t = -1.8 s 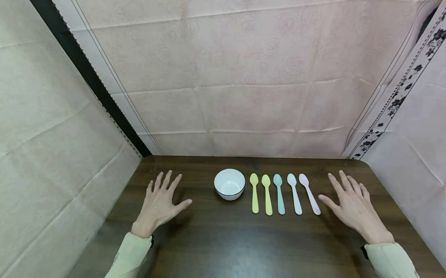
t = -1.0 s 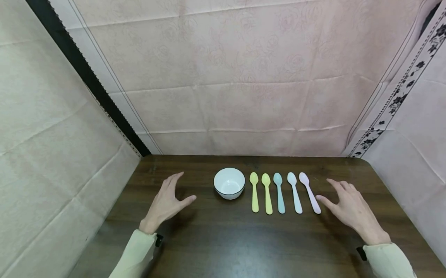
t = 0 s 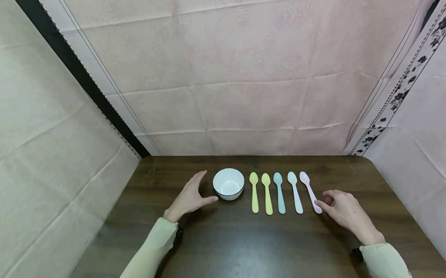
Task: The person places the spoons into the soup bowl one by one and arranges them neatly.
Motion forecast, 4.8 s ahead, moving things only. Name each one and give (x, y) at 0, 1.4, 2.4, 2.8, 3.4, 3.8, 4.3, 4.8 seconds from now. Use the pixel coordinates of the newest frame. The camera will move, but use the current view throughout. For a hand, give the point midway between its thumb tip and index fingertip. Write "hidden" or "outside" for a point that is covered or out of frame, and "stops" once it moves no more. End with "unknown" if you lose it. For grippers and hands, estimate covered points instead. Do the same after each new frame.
left hand: (210, 184) (224, 182) stops

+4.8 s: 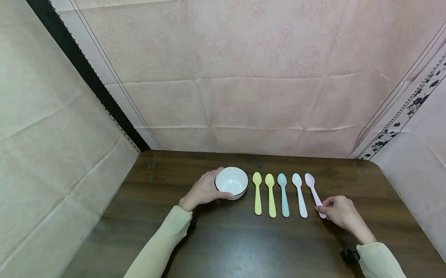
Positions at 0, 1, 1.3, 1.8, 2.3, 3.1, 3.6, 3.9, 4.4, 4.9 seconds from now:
pale pink plastic spoon: (316, 195) (313, 192) (306, 191) (293, 190) (279, 189) (256, 191) (247, 192) stops
right hand: (318, 209) (315, 207) (308, 206) (297, 207) (284, 204) (261, 206) (254, 203) (254, 202) (254, 200) (253, 195)

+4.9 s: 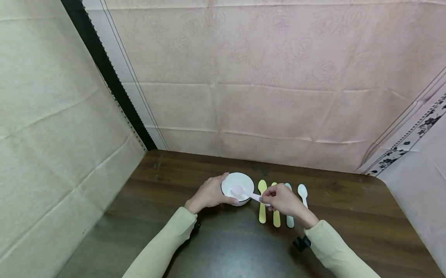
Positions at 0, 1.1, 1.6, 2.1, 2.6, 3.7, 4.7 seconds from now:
pale pink plastic spoon: (251, 195) (247, 190) (247, 186) (247, 182) stops
right hand: (259, 202) (256, 190) (255, 180) (252, 175) (248, 175) (245, 175) (254, 179)

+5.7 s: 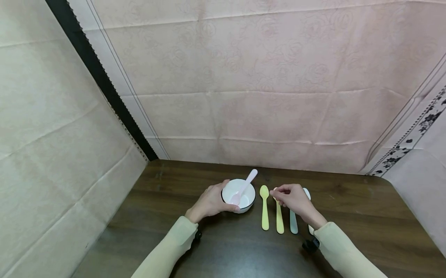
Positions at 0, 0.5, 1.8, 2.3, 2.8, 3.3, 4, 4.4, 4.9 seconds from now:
pale blue-white plastic spoon: (308, 196) (308, 196) (308, 196) (308, 196) (308, 196) (308, 196) (308, 196) (308, 196) (311, 210)
right hand: (270, 193) (276, 197) (292, 202) (298, 208) (302, 210) (303, 211) (306, 213) stops

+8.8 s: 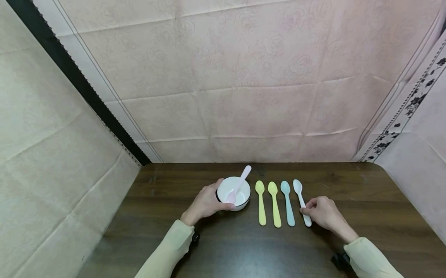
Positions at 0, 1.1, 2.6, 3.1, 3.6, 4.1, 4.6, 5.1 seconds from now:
pale blue-white plastic spoon: (302, 202) (296, 201) (275, 201) (266, 202) (258, 202) (254, 202) (252, 202) (249, 199)
right hand: (302, 212) (296, 212) (276, 211) (267, 211) (259, 211) (255, 209) (254, 206) (252, 202)

